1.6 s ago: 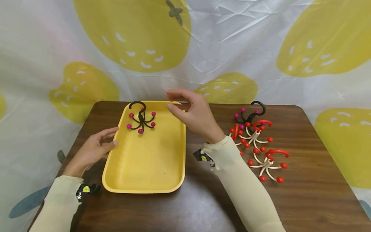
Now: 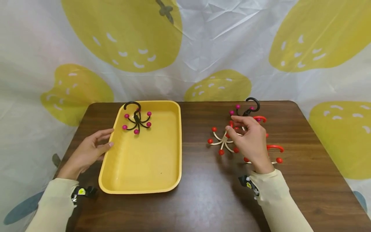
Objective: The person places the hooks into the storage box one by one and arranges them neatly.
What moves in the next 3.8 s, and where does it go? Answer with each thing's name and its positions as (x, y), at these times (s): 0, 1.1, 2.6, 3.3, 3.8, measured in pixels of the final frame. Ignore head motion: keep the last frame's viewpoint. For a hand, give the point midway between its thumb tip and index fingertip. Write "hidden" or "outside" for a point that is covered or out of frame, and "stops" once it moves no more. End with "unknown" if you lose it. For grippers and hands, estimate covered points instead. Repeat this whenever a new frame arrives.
cream hook with red balls: (224, 139) (224, 139) (225, 132) (213, 121) (204, 116)
right hand: (229, 122) (230, 125) (233, 115) (222, 104) (213, 99)

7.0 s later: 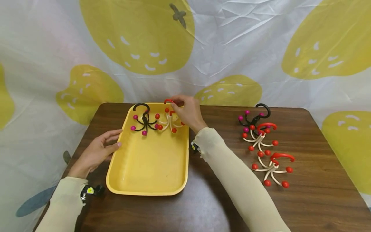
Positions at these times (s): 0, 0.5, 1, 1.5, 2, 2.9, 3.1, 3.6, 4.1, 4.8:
right hand: (173, 103) (173, 105) (177, 104) (183, 106) (193, 107) (218, 113) (225, 115) (240, 120) (259, 124) (275, 134)

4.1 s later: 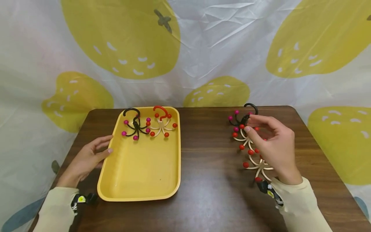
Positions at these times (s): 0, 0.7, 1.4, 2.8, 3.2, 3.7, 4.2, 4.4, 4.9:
cream hook with red balls: (261, 165) (261, 165) (261, 165) (261, 163) (260, 159) (255, 154) (244, 145) (237, 142) (221, 137)
right hand: (246, 123) (262, 132) (260, 145) (266, 148) (264, 143) (259, 138) (249, 127) (244, 124) (226, 118)

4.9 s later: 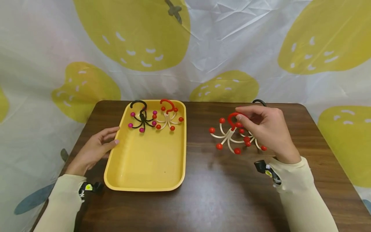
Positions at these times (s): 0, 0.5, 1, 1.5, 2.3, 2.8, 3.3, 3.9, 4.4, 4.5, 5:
cream hook with red balls: (230, 133) (213, 130) (198, 130) (181, 132) (157, 134) (146, 136) (139, 139) (138, 142) stops
right hand: (234, 114) (218, 110) (201, 110) (182, 111) (157, 114) (145, 117) (138, 120) (136, 125) (137, 124) (138, 123) (143, 121)

